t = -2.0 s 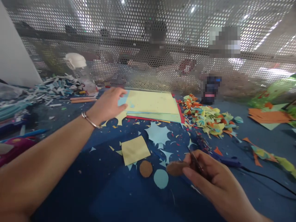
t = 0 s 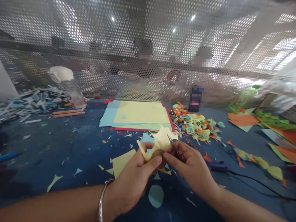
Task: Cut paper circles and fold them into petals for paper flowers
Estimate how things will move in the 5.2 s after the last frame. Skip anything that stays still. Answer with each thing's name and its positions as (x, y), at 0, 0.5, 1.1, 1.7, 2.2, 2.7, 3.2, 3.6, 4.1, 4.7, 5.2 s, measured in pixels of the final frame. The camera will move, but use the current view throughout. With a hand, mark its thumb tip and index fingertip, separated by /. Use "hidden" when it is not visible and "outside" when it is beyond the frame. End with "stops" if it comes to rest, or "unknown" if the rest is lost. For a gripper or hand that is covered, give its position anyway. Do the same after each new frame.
yellow paper scrap with round cutouts: (161, 139) (160, 133) (161, 136) (157, 138) (157, 137) (154, 138) (155, 137) (157, 136) (155, 138) (153, 134) (144, 129)
brown cardboard circle template: (160, 158) (160, 152) (163, 153) (161, 154) (162, 155) (163, 155) (160, 154) (161, 155) (161, 155) (159, 152) (152, 142)
small dark snips: (175, 148) (181, 148) (183, 149) (178, 157) (178, 157) (177, 157) (177, 158) (177, 159) (178, 160) (184, 158) (178, 152)
left hand: (165, 154)/(162, 146) (161, 150)/(158, 136) (158, 141)/(164, 147) (162, 153)/(158, 155) (157, 146)/(164, 151) (162, 153)/(158, 152) (163, 154)/(155, 156) (164, 151)/(164, 153) (168, 157)/(162, 155) (165, 156)/(159, 158) (159, 143)/(156, 146)
right hand: (164, 153)/(167, 155) (167, 152)/(171, 151) (168, 154)/(173, 150) (163, 164)/(164, 146) (162, 165)/(168, 149) (161, 165)/(170, 153) (164, 164)/(166, 150) (163, 165)/(166, 149) (163, 166)/(169, 151) (169, 160)/(174, 152) (177, 149)/(176, 160)

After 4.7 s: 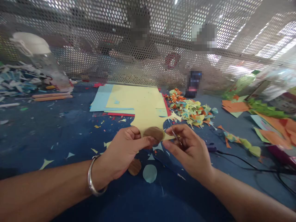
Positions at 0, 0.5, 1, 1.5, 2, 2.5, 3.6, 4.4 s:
yellow paper scrap with round cutouts: (148, 117) (137, 111) (136, 110) (139, 113) (143, 116) (148, 116) (156, 115) (161, 118)
brown cardboard circle template: (154, 135) (147, 125) (149, 127) (152, 131) (154, 134) (155, 135) (155, 138) (155, 141)
small dark snips: (179, 140) (172, 134) (169, 139) stops
left hand: (160, 139)/(153, 141) (154, 125)/(150, 129) (156, 129)/(154, 131) (160, 135)/(158, 137) (161, 137)/(157, 146) (161, 137)/(151, 146) (164, 140)/(153, 130) (163, 144)/(157, 127)
right hand: (163, 142)/(168, 135) (172, 132)/(170, 142) (168, 133)/(167, 150) (170, 134)/(167, 151) (170, 135)/(170, 153) (170, 134)/(171, 154) (169, 134)/(174, 156) (169, 136)/(173, 156)

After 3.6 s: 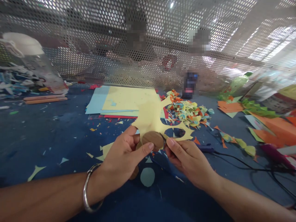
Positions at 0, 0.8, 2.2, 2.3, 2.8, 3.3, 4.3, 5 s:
yellow paper scrap with round cutouts: (153, 118) (158, 121) (164, 131) (164, 132) (165, 135) (160, 140) (159, 140) (163, 135)
brown cardboard circle template: (152, 141) (152, 144) (152, 147) (152, 147) (152, 150) (151, 152) (151, 153) (150, 141)
small dark snips: (166, 141) (165, 141) (164, 145) (164, 146) (165, 148) (164, 149) (171, 147) (165, 142)
left hand: (162, 143)/(150, 133) (160, 147)/(154, 130) (153, 150)/(153, 126) (154, 151)/(154, 128) (153, 151)/(154, 127) (152, 154)/(155, 126) (156, 155)/(158, 127) (158, 143)/(158, 144)
right hand: (166, 137)/(172, 159) (166, 138)/(171, 159) (164, 142)/(173, 161) (165, 142)/(173, 161) (164, 143)/(172, 162) (165, 145)/(174, 163) (157, 154)/(163, 155) (168, 142)/(171, 156)

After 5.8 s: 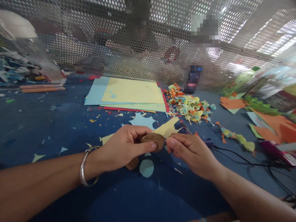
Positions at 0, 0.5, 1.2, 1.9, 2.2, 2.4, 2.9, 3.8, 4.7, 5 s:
yellow paper scrap with round cutouts: (166, 129) (168, 133) (168, 137) (161, 127) stops
brown cardboard circle template: (153, 142) (152, 146) (150, 149) (149, 148) (150, 150) (155, 141) (155, 143) (156, 146) stops
small dark snips: (166, 141) (164, 144) (162, 146) (164, 144) (170, 147) (177, 140) (176, 140) (166, 144) stops
left hand: (159, 145)/(155, 147) (159, 149)/(154, 153) (151, 155)/(150, 159) (151, 155)/(152, 158) (155, 158)/(153, 152) (163, 148)/(158, 148) (163, 145)/(158, 153) (162, 148)/(165, 150) (164, 150)/(163, 156) (163, 149)/(159, 155)
right hand: (166, 138)/(171, 155) (165, 141)/(172, 158) (163, 146)/(173, 162) (164, 142)/(173, 156) (157, 151)/(167, 154) (162, 144)/(168, 150) (162, 142)/(166, 148) (166, 143)/(168, 157) (167, 144)/(173, 160) (168, 143)/(173, 160)

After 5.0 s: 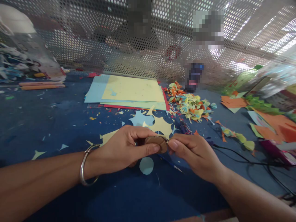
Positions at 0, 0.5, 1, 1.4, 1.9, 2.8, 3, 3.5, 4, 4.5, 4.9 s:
brown cardboard circle template: (156, 144) (155, 145) (155, 145) (155, 146) (153, 143) (143, 127) (139, 134) (122, 129) (114, 124) (111, 128) (109, 131)
small dark snips: (167, 142) (168, 141) (168, 142) (167, 142) (170, 131) (171, 134) (169, 137) (168, 148) (162, 150) (162, 153) (158, 155)
yellow paper circle: hidden hidden hidden hidden hidden (138, 136) (132, 139) (123, 140) (123, 140) (117, 133) (140, 144)
left hand: (163, 147)/(159, 153) (161, 148)/(153, 154) (160, 149)/(151, 155) (161, 150)/(154, 155) (161, 146)/(153, 148) (150, 130)/(133, 136) (143, 124)/(127, 134) (126, 117)/(111, 132) (124, 137)/(121, 136) (118, 132)/(118, 129) (142, 136)/(144, 133)
right hand: (168, 141)/(173, 158) (169, 141)/(174, 157) (169, 141)/(174, 159) (168, 142)/(175, 160) (171, 133)/(169, 147) (165, 138)/(170, 147) (163, 143)/(171, 149) (157, 153)/(169, 155) (159, 156)/(167, 154) (160, 158)/(168, 156) (161, 158)/(164, 154)

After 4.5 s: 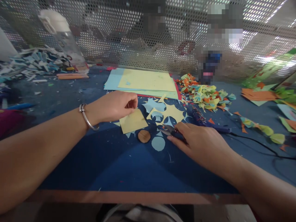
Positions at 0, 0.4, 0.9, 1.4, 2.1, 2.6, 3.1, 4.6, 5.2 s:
brown cardboard circle template: (129, 100) (127, 103) (124, 106) stops
yellow paper circle: (132, 111) (154, 118) (162, 128) (162, 126) (163, 123) (163, 125) (166, 123) (165, 126) (162, 126)
left hand: (133, 110)/(133, 109) (155, 110)/(157, 110) (170, 129)/(167, 119) (171, 128)/(167, 110) (168, 125)/(165, 106) (169, 128)/(165, 108) (172, 127)/(161, 111) (171, 134)/(164, 131) (166, 124)/(157, 121)
right hand: (171, 136)/(180, 137) (173, 131)/(176, 130) (171, 133)/(167, 135) (169, 131)/(170, 134) (166, 130)/(173, 127) (167, 130)/(173, 128) (167, 131)/(174, 132) (168, 132)/(174, 136) (176, 126)/(175, 127)

